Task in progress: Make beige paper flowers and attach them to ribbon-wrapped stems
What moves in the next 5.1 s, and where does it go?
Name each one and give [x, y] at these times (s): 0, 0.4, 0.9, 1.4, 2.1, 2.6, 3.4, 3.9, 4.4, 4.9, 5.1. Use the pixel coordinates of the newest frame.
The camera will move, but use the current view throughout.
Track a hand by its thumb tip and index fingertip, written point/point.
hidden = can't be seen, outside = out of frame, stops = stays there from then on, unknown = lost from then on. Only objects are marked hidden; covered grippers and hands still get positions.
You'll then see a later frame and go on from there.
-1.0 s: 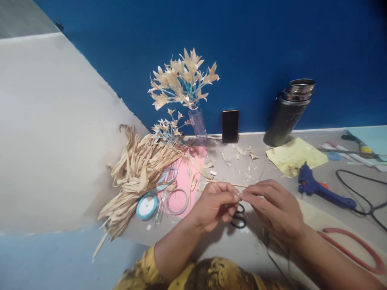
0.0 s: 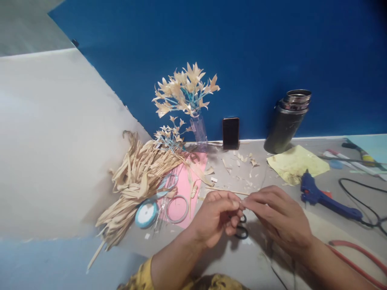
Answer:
white tape strip: hidden hidden hidden hidden [233, 187] [239, 190] [241, 194] [242, 198] stops
left hand: [240, 206]/[240, 208] [240, 214]/[236, 212] [240, 210]/[236, 211] [241, 199]/[239, 198] [232, 190]/[231, 192] [239, 191]/[237, 198] [241, 192]/[239, 198] [242, 195]/[240, 199] [243, 196]/[241, 200] stops
right hand: [257, 210]/[241, 207] [256, 215]/[238, 212] [254, 213]/[238, 209] [253, 202]/[240, 199] [250, 187]/[243, 186] [246, 192]/[241, 196] [246, 194]/[243, 200] [247, 196]/[244, 202] stops

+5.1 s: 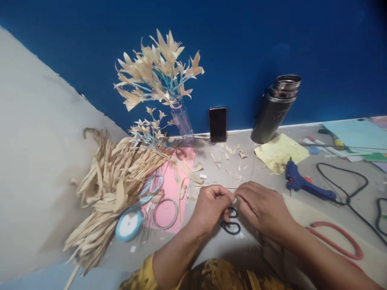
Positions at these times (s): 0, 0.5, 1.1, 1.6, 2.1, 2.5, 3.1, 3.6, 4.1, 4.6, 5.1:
left hand: [235, 198]/[234, 202] [235, 198]/[233, 201] [234, 201]/[231, 202] [233, 206]/[233, 203] [233, 204]/[232, 205] [233, 205]/[233, 205] [229, 203]/[229, 204] [234, 206]/[234, 206] [235, 204]/[233, 204] [232, 203]/[233, 204] [237, 203]/[235, 203]
right hand: [239, 196]/[237, 203] [240, 196]/[236, 204] [241, 199]/[241, 208] [242, 200]/[243, 210] [243, 202]/[243, 211] [243, 202]/[243, 212] [239, 200]/[237, 207] [243, 201]/[243, 211] [241, 200]/[240, 209] [240, 197]/[237, 205] [242, 198]/[243, 207]

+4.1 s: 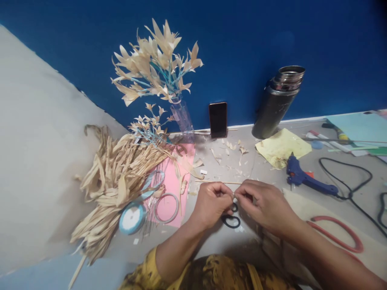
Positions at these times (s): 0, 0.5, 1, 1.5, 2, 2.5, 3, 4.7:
white tape strip: [235, 199] [235, 197] [236, 197] [238, 196] [238, 187] [242, 180] [245, 177] hidden
right hand: [241, 194]/[239, 203] [239, 192]/[236, 199] [242, 193]/[242, 201] [237, 190]/[242, 200] [242, 181]/[246, 192] [249, 171]/[254, 184] [252, 169]/[256, 182] [237, 185]/[233, 194]

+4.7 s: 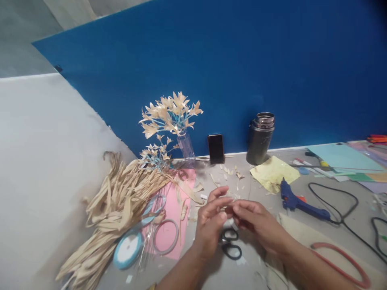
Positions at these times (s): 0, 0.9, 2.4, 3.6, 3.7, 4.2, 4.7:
right hand: [233, 204]/[231, 215] [239, 204]/[236, 209] [239, 212]/[226, 225] [266, 175]/[261, 179] [272, 170]/[267, 172] [270, 169]/[261, 173] [256, 179]/[247, 181]

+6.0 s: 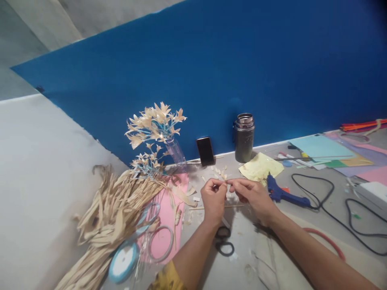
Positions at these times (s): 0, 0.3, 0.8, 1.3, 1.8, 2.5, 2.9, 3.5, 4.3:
small beige flower: [224, 177] [226, 174] [233, 177] [232, 183] [228, 182] [225, 186] [229, 193] [230, 190] [231, 188]
left hand: [226, 183]/[225, 188] [228, 187]/[232, 184] [233, 190]/[238, 184] [233, 184]/[226, 188] [228, 183]/[223, 185] [233, 192]/[221, 188] [241, 202]/[226, 193] [243, 200]/[233, 190] [229, 191]/[235, 194]
right hand: [233, 183]/[230, 190] [231, 185]/[226, 178] [234, 181]/[235, 183] [231, 185]/[232, 191] [229, 190]/[227, 195] [227, 202]/[226, 202] [224, 213]/[226, 209] [232, 212]/[227, 204] [235, 213]/[226, 204]

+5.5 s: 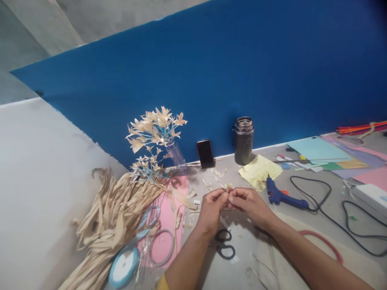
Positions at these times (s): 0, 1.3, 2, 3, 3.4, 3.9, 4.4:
small beige flower: [228, 188] [203, 189] [204, 188] [202, 187] [202, 186] [203, 188] [199, 186]
left hand: [231, 194]/[231, 201] [204, 193]/[206, 194] [207, 193]/[206, 197] [207, 189]/[208, 190] [207, 189]/[209, 190] [206, 189]/[207, 193] [201, 187]/[204, 187]
right hand: [228, 198]/[233, 207] [238, 185]/[240, 186] [233, 183]/[235, 185] [236, 182]/[239, 184] [235, 183]/[239, 186] [236, 184]/[238, 187] [217, 190]/[218, 195]

